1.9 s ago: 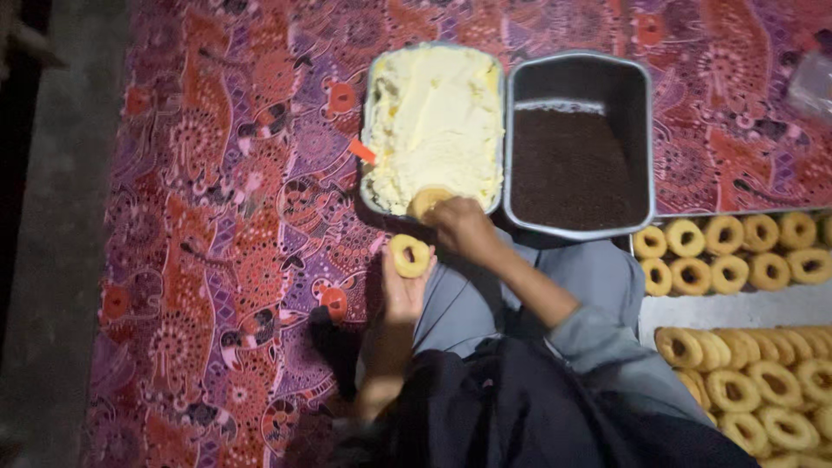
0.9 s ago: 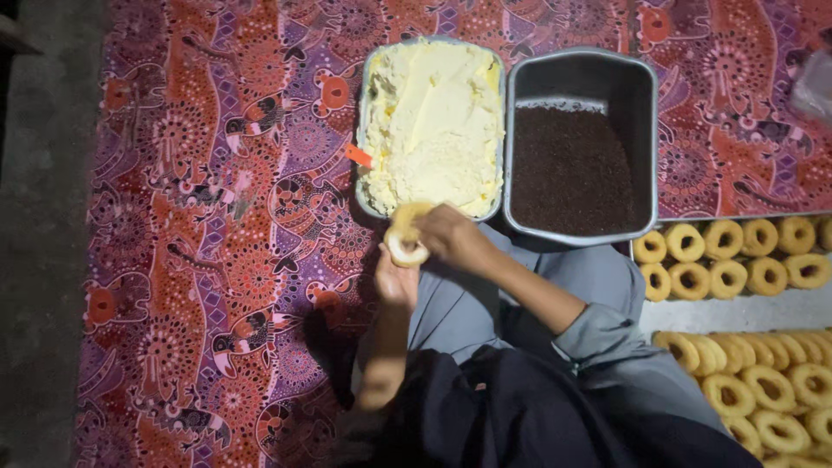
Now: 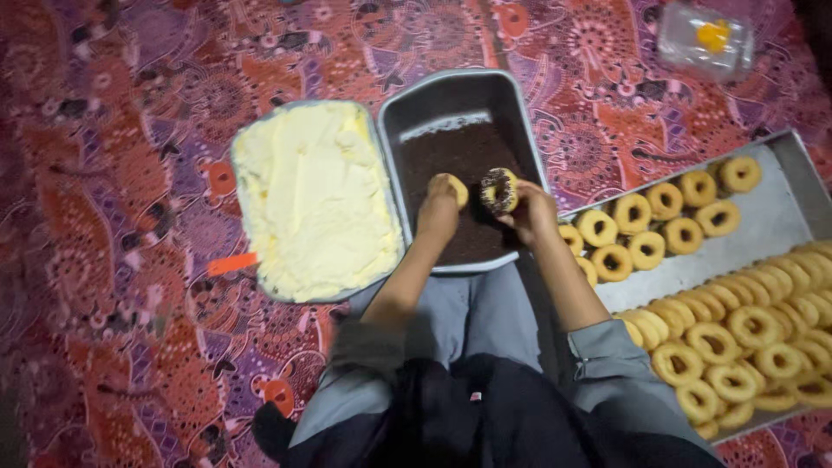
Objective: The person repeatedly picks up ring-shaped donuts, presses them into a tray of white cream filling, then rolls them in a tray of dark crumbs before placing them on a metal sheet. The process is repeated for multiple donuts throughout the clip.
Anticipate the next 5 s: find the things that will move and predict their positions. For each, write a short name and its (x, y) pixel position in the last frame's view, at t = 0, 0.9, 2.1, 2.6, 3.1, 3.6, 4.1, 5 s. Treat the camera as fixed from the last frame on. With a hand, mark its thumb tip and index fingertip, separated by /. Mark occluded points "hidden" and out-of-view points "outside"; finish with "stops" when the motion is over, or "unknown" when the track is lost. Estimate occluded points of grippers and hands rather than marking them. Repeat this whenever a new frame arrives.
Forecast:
orange-handled spatula: (234, 264) (234, 264) (234, 264) (234, 264) (234, 264) (265, 251) (294, 239) (397, 327)
golden ring donut: (499, 190) (727, 194) hidden hidden hidden hidden hidden hidden
golden ring donut: (451, 190) (723, 185) (754, 161) stops
golden ring donut: hidden hidden (625, 352) (433, 368) (313, 353) (312, 361) (312, 373) (291, 390)
golden ring donut: hidden hidden hidden (411, 359) (316, 353) (299, 369) (303, 380) (278, 399)
left hand: (455, 192)/(453, 173) (471, 209)/(453, 184) (479, 293)/(470, 266) (387, 339)/(413, 319) (287, 357)/(302, 335) (298, 380)/(300, 346) (301, 387)/(304, 367) (282, 405)/(279, 383)
right hand: (520, 188)/(513, 181) (745, 184)/(736, 196) (634, 351)/(634, 334) (429, 350)/(425, 334) (325, 376)/(316, 351) (242, 313)/(241, 286) (334, 215)/(345, 213) (432, 344)/(426, 324)

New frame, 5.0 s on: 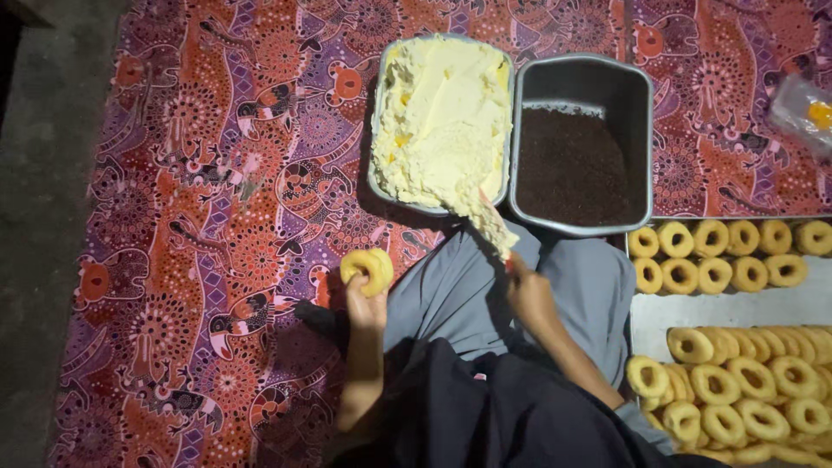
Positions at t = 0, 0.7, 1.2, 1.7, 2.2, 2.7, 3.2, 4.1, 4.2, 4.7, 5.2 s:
orange-handled spatula: (499, 242) (432, 220) (501, 187) (485, 190) (441, 192) (427, 195) (410, 183) (372, 154) stops
golden ring donut: (374, 269) (352, 282) (360, 278) (366, 273) (379, 270) (373, 265) (386, 257) (470, 217) (453, 223) (419, 210) (448, 176)
golden ring donut: (361, 272) (337, 286) (346, 281) (352, 274) (365, 272) (359, 268) (378, 259) (399, 260) (392, 255) (412, 236) (424, 224)
left hand: (363, 278)/(366, 260) (341, 291)/(344, 272) (349, 286)/(354, 269) (353, 279)/(355, 262) (366, 274)/(370, 255) (361, 272)/(365, 256) (378, 258)/(368, 249) (373, 258)/(392, 247) (364, 257)/(385, 243) (387, 234)/(408, 219) (397, 230)/(416, 213)
right hand: (513, 274)/(512, 256) (448, 236)/(443, 244) (521, 216)/(507, 221) (505, 228)/(502, 211) (468, 224)/(464, 206) (456, 229)/(451, 212) (373, 143)/(350, 105) (457, 236)/(457, 221) (441, 251)/(438, 238) (436, 217)/(431, 197) (445, 198)/(444, 186)

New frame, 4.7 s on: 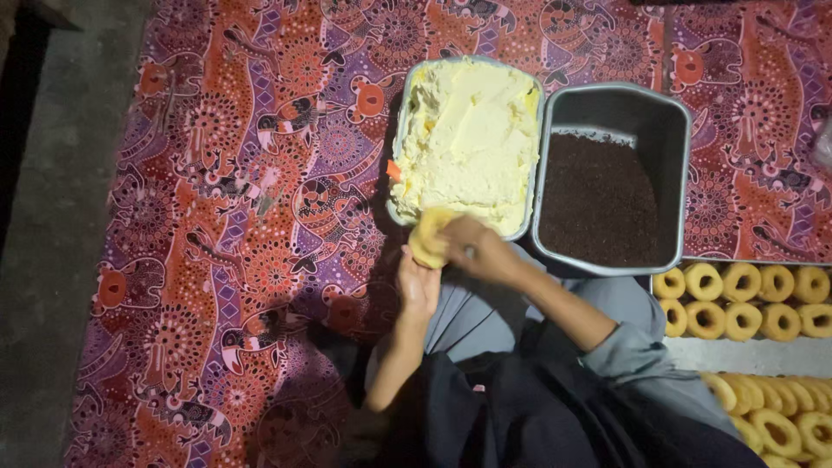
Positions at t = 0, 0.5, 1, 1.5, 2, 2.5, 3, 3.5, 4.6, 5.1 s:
golden ring donut: (435, 229) (466, 196) (517, 228) (623, 216) (612, 220) hidden hidden hidden hidden hidden
golden ring donut: (426, 251) (438, 240) (490, 249) (578, 197) (616, 206) outside outside stops
golden ring donut: hidden hidden hidden hidden hidden hidden hidden (684, 353) (420, 239) (473, 176)
left hand: (401, 248)/(423, 234) (412, 246)/(431, 229) (476, 240)/(488, 227) (586, 206)/(584, 195) (588, 208)/(600, 207) (594, 222)/(598, 226) (600, 235)/(602, 237) (621, 314)/(618, 302) (395, 247)/(420, 236) (399, 244)/(422, 226)
right hand: (452, 237)/(448, 217) (462, 218)/(461, 206) (528, 250)/(524, 228) (640, 218)/(632, 206) (640, 219)/(644, 205) outside outside (673, 362)/(699, 342) (440, 251)/(429, 237) (464, 209)/(456, 194)

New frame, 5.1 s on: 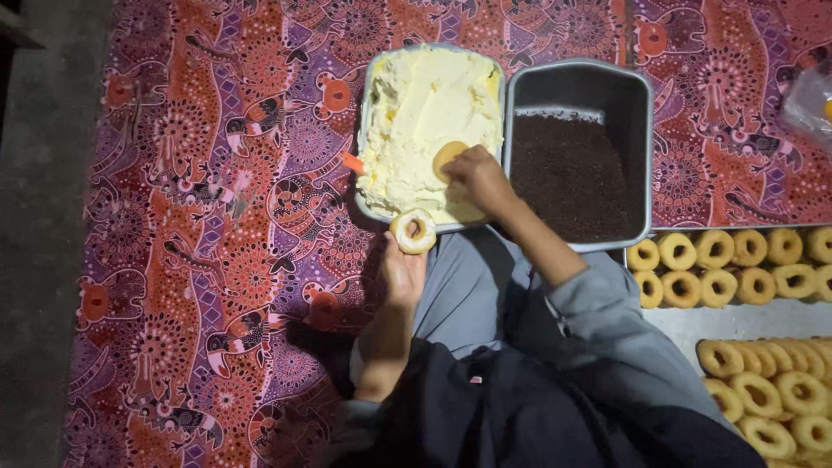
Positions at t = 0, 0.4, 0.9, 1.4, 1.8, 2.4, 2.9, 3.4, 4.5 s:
golden ring donut: (452, 161) (546, 188) (608, 201) (655, 219) outside outside stops
golden ring donut: (413, 231) (474, 214) (557, 196) (638, 219) hidden hidden hidden hidden hidden
golden ring donut: hidden hidden hidden hidden hidden hidden (725, 405) (718, 403) (420, 179)
left hand: (386, 236)/(408, 216) (455, 213)/(465, 200) (547, 186)/(555, 185) (600, 212)/(587, 206) (570, 213)/(567, 190) (588, 229)/(584, 203) (559, 276)/(556, 248) (546, 323)/(546, 299) (353, 260)/(375, 253)
right hand: (446, 195)/(437, 181) (544, 198)/(547, 187) (617, 207)/(617, 190) (657, 233)/(679, 214) outside outside (646, 409)/(644, 384) (717, 401)/(770, 412) (417, 200)/(412, 191)

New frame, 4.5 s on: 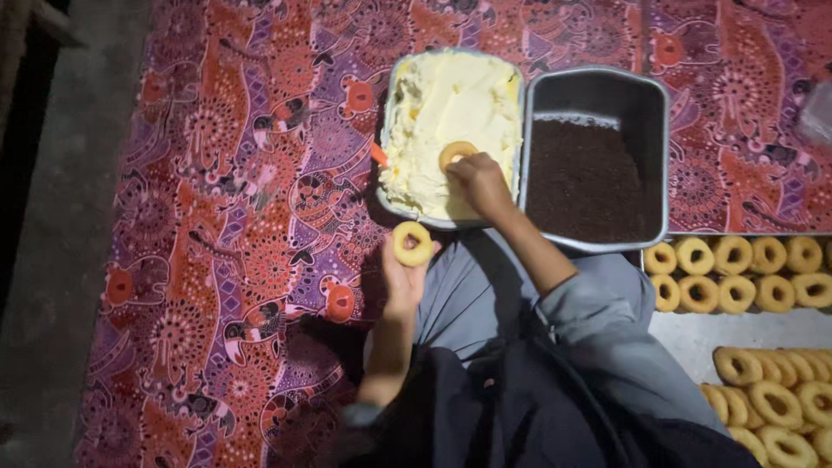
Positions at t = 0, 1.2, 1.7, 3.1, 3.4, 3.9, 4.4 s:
golden ring donut: (458, 159) (516, 193) (623, 197) hidden hidden hidden hidden
golden ring donut: (412, 243) (491, 220) (564, 197) (658, 322) stops
golden ring donut: hidden hidden hidden hidden hidden (817, 361) (577, 230)
golden ring donut: hidden hidden hidden hidden (772, 387) (648, 316) (521, 244)
left hand: (386, 241)/(407, 235) (485, 208)/(497, 197) (571, 199)/(573, 196) (568, 212)/(562, 191) (570, 220)/(559, 196) (582, 233)/(574, 211) (520, 231)/(524, 228)
right hand: (454, 179)/(449, 170) (532, 208)/(534, 193) (641, 197)/(631, 184) (756, 347)/(777, 343) (758, 382)/(799, 391) (822, 357)/outside (576, 241)/(582, 224)

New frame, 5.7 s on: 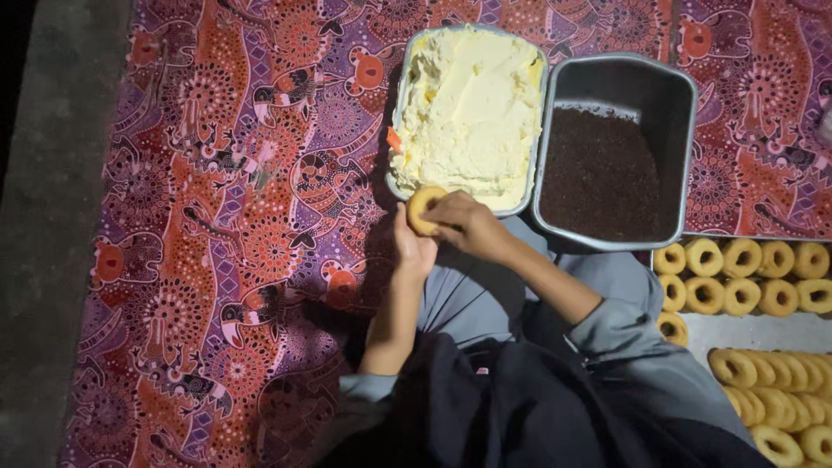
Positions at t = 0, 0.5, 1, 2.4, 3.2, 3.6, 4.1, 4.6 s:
golden ring donut: (426, 208) (442, 177) (471, 200) (622, 211) hidden hidden hidden hidden
golden ring donut: (419, 224) (429, 215) (454, 221) (631, 198) (698, 276) stops
golden ring donut: hidden hidden hidden hidden hidden (681, 300) (492, 232) (425, 212)
golden ring donut: hidden hidden hidden hidden hidden (667, 290) (461, 231) (415, 230)
left hand: (398, 206)/(425, 197) (401, 209)/(421, 197) (436, 209)/(451, 194) (601, 199)/(610, 195) (605, 207)/(589, 169) (634, 265)/(642, 265) (445, 219)/(471, 210) (392, 215)/(413, 200)
right hand: (445, 219)/(441, 203) (446, 196)/(444, 181) (478, 220)/(475, 197) (655, 203)/(653, 192) (742, 355)/(768, 355) (661, 317)/(692, 295) (491, 256)/(492, 235) (442, 227)/(435, 215)

